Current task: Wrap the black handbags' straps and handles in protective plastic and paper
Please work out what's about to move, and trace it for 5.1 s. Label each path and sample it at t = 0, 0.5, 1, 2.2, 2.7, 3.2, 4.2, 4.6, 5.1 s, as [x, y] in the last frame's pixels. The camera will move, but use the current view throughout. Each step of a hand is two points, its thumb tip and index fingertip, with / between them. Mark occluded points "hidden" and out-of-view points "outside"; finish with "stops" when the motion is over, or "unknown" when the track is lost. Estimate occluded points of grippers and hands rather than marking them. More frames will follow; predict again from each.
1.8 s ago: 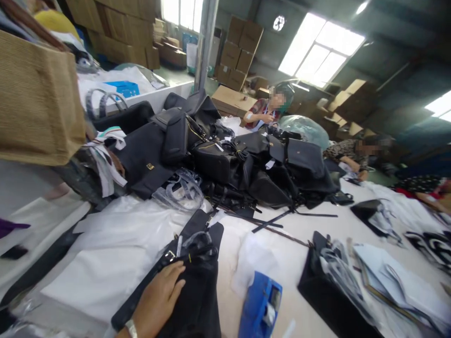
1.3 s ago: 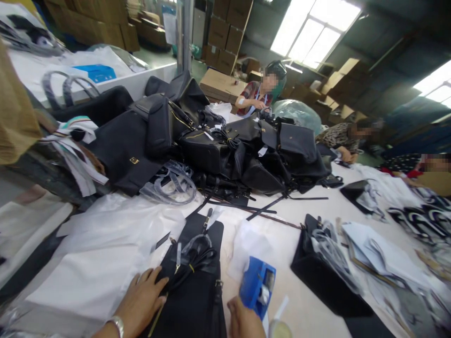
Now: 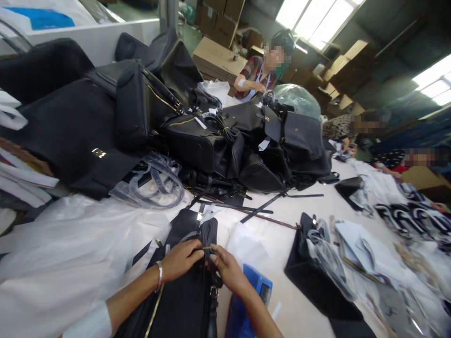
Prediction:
black handbag with gold zipper: [182, 296] [185, 278] [187, 263] [166, 299] outside outside [183, 312] [180, 310] [193, 310]
clear plastic strap sleeve: hidden hidden hidden hidden hidden hidden outside [104, 317] outside
left hand: [203, 253]/[204, 254] [201, 243]/[202, 247] [198, 240]/[200, 245] [190, 237]/[193, 239] outside outside outside [107, 333]/outside outside
right hand: [211, 255]/[207, 249] [213, 244]/[209, 246] [234, 217]/[232, 216] [243, 292]/[224, 222] [183, 298]/[184, 282] outside [178, 321]/[188, 308] [194, 311]/[204, 310] outside

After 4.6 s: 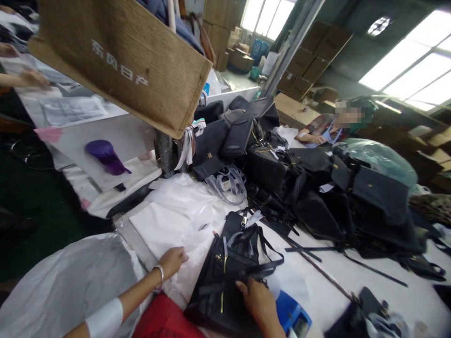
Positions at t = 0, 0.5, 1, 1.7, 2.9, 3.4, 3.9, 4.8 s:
black handbag with gold zipper: [229, 277] [239, 284] [239, 284] [239, 284] [236, 277] stops
clear plastic strap sleeve: [192, 246] [197, 253] [200, 283] [215, 256] [211, 243] [211, 246] [209, 248] [212, 244]
left hand: [188, 258]/[185, 263] [197, 255]/[192, 263] [206, 290]/[207, 290] [217, 257]/[208, 264] [214, 248]/[206, 253] [215, 250]/[207, 252] [212, 252]/[206, 252] [217, 244]/[212, 249]
right hand: [241, 282]/[246, 290] [203, 271]/[204, 271] [203, 288]/[204, 294] [220, 258]/[217, 269] [235, 258]/[232, 259] [238, 254]/[234, 255] [234, 255]/[231, 254] [234, 252]/[233, 250]

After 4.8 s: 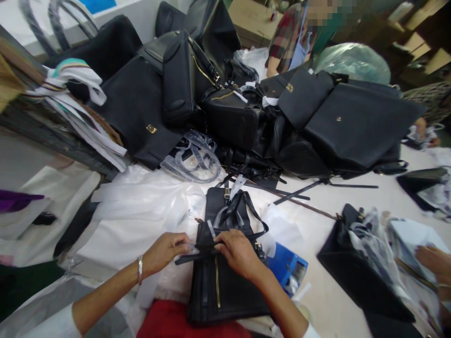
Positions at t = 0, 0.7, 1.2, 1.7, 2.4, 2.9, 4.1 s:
black handbag with gold zipper: [227, 263] [224, 261] [227, 261] [225, 271] [233, 271] [233, 271] [220, 262]
clear plastic strap sleeve: [189, 246] [195, 239] [202, 226] [199, 222] stops
clear plastic strap sleeve: hidden hidden hidden [162, 271] [175, 305] [178, 301] [173, 253]
left hand: [191, 248]/[188, 254] [203, 235]/[200, 240] [219, 229]/[220, 226] [160, 293]/[163, 288] [178, 298]/[171, 310] [183, 317]/[193, 287] [176, 254]/[174, 261]
right hand: [216, 247]/[214, 244] [212, 236]/[209, 234] [212, 249]/[208, 245] [219, 254]/[214, 247] [170, 313]/[179, 297] [185, 298]/[182, 302] [201, 241]/[201, 243]

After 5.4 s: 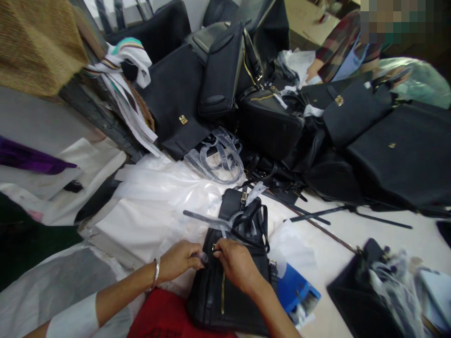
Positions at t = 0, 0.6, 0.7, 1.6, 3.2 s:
black handbag with gold zipper: [233, 270] [232, 270] [233, 270] [234, 270] [263, 258]
clear plastic strap sleeve: [201, 256] [197, 253] [199, 255] [198, 258] [248, 276]
left hand: [200, 263]/[197, 266] [199, 258]/[195, 265] [200, 258]/[197, 266] [202, 251]/[196, 262] [269, 289]/[266, 294]
right hand: [224, 252]/[221, 252] [220, 254]/[222, 257] [218, 255]/[221, 258] [224, 260]/[227, 263] unknown

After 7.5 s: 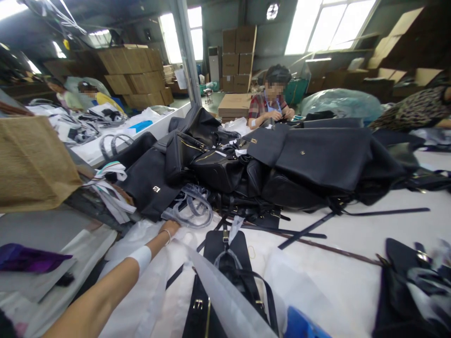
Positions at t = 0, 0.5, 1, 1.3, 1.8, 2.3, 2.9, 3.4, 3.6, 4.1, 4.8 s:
black handbag with gold zipper: [225, 300] [225, 300] [225, 300] [225, 300] [229, 321] [228, 323] [221, 326] [219, 324] [220, 322] [224, 322] [223, 337]

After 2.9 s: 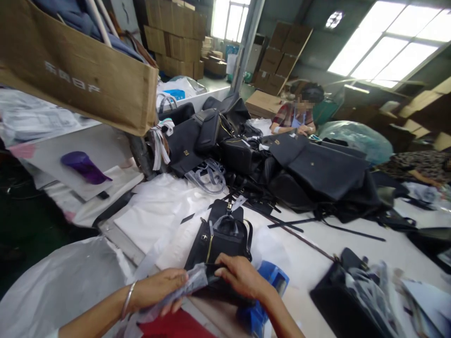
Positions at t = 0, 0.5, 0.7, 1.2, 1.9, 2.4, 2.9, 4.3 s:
clear plastic strap sleeve: [180, 286] [175, 281] [180, 283] [203, 284] [205, 249] [209, 237] [216, 233] [215, 246]
left hand: [189, 274]/[190, 294] [191, 274]/[191, 285] [199, 265]/[198, 283] [215, 275]/[208, 283] [210, 243]/[207, 248] [214, 231]/[210, 236] [217, 228]/[213, 232] [221, 237]/[217, 245]
right hand: [221, 273]/[219, 271] [214, 269]/[214, 275] [218, 270]/[216, 274] [218, 284]/[216, 270] [226, 254]/[224, 251] [229, 240]/[228, 239] [229, 233]/[231, 234] [227, 240]/[227, 241]

